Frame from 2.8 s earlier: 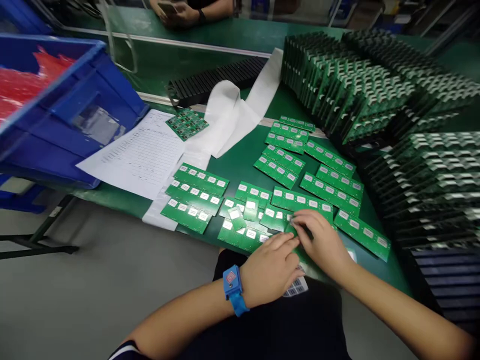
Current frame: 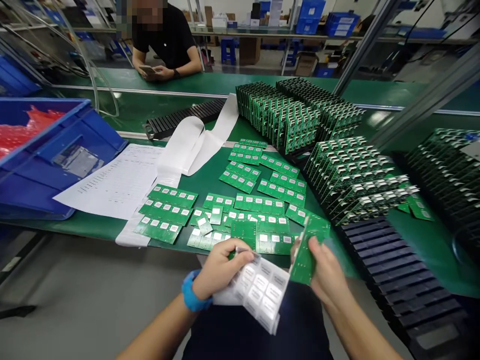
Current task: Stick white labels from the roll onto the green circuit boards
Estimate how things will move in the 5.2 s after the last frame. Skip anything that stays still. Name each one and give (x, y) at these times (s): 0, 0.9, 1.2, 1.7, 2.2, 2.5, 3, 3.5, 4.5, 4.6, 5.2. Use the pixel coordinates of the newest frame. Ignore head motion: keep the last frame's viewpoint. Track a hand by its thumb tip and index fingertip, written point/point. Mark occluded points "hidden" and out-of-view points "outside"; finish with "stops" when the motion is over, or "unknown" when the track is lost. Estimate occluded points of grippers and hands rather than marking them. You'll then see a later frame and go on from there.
strip of white labels: (259, 288) (258, 236) (256, 251) (273, 272) (265, 319) (267, 314) (263, 279) (253, 263) (270, 264) (269, 265) (281, 296)
green circuit board panel: (309, 248) (295, 248) (293, 248) (289, 249) (277, 254) (275, 256) (278, 251) (281, 254) (279, 243) (279, 243) (289, 247)
left hand: (254, 251)/(254, 257) (274, 219)/(271, 218) (254, 228)/(250, 234) (265, 249)/(262, 265) (270, 290)/(269, 296) (271, 283)/(271, 290) (254, 260)/(260, 259) (251, 254)/(242, 230) (262, 249)/(267, 248) (261, 247)/(263, 252) (293, 286)/(283, 284)
right hand: (307, 236)/(295, 236) (305, 254)/(302, 263) (300, 256)/(294, 270) (273, 248)/(269, 246) (276, 246)/(279, 253) (274, 248)/(275, 253) (286, 242)/(276, 235) (285, 244)/(278, 242) (281, 252)/(277, 253) (281, 255)/(274, 252) (294, 236)/(298, 243)

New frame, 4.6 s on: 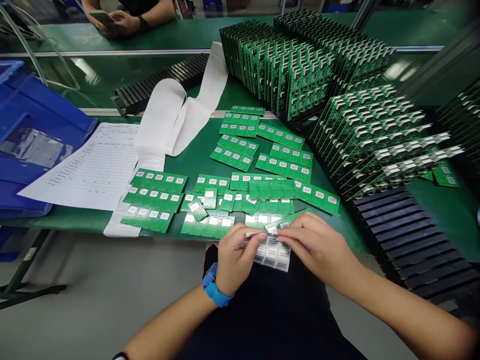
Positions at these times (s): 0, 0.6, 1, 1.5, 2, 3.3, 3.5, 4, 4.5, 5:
strip of white labels: (271, 253) (285, 282) (286, 272) (294, 255) (284, 253) (278, 244) (278, 244) (279, 242) (280, 229) (261, 230)
green circuit board panel: (281, 228) (294, 230) (296, 227) (294, 231) stops
left hand: (261, 233)/(264, 238) (298, 271)/(287, 268) (299, 261)/(291, 257) (286, 236)/(293, 242) (276, 222)/(277, 234) (283, 211)/(275, 217) (282, 211)/(276, 217) (282, 209)/(275, 216) (267, 201)/(269, 210) (254, 212)/(258, 213)
right hand: (285, 241)/(277, 239) (298, 217)/(303, 224) (309, 212)/(300, 207) (310, 217)/(304, 218) (300, 189)/(300, 194) (290, 183)/(294, 189) (291, 184)/(294, 183) (279, 183)/(268, 169) (283, 204)/(281, 193) (269, 218)/(268, 222)

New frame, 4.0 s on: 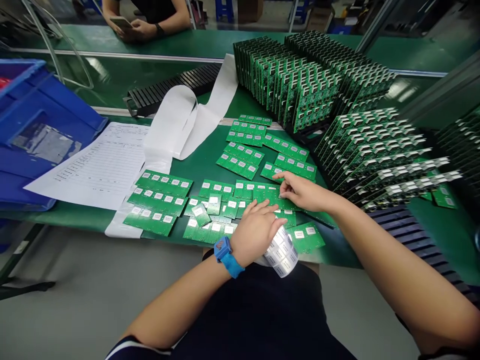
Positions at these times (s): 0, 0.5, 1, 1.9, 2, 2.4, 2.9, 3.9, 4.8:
strip of white labels: (281, 253) (283, 241) (265, 241) (269, 251) (269, 251) (270, 250) (270, 250) (221, 232) (225, 239)
left hand: (286, 220)/(278, 226) (272, 211)/(273, 221) (259, 222)/(262, 223) (276, 234)/(270, 235) (276, 233)/(271, 234) (277, 231)/(270, 233) (276, 230)/(271, 230) (200, 208)/(209, 212) (197, 213)/(206, 214)
right hand: (283, 194)/(272, 179) (287, 216)/(285, 204) (274, 229)/(272, 232) (267, 193)/(272, 199) (268, 195)/(272, 199) (261, 191)/(254, 179) (257, 195)/(250, 191) (236, 254)/(239, 248) (240, 247)/(241, 257)

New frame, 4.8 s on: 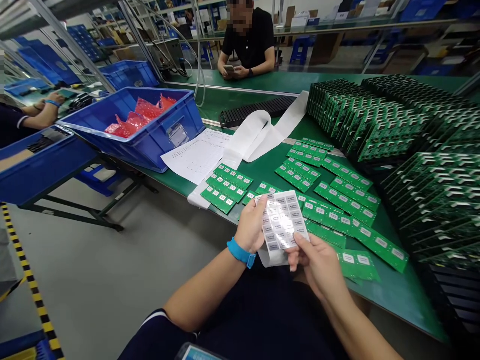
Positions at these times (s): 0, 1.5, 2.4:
strip of white labels: (283, 223) (337, 293) (325, 299)
left hand: (270, 195)/(272, 200) (286, 229)/(309, 242) (324, 258)/(324, 274)
right hand: (296, 234)/(292, 245) (367, 254)/(369, 273) (326, 265)/(338, 283)

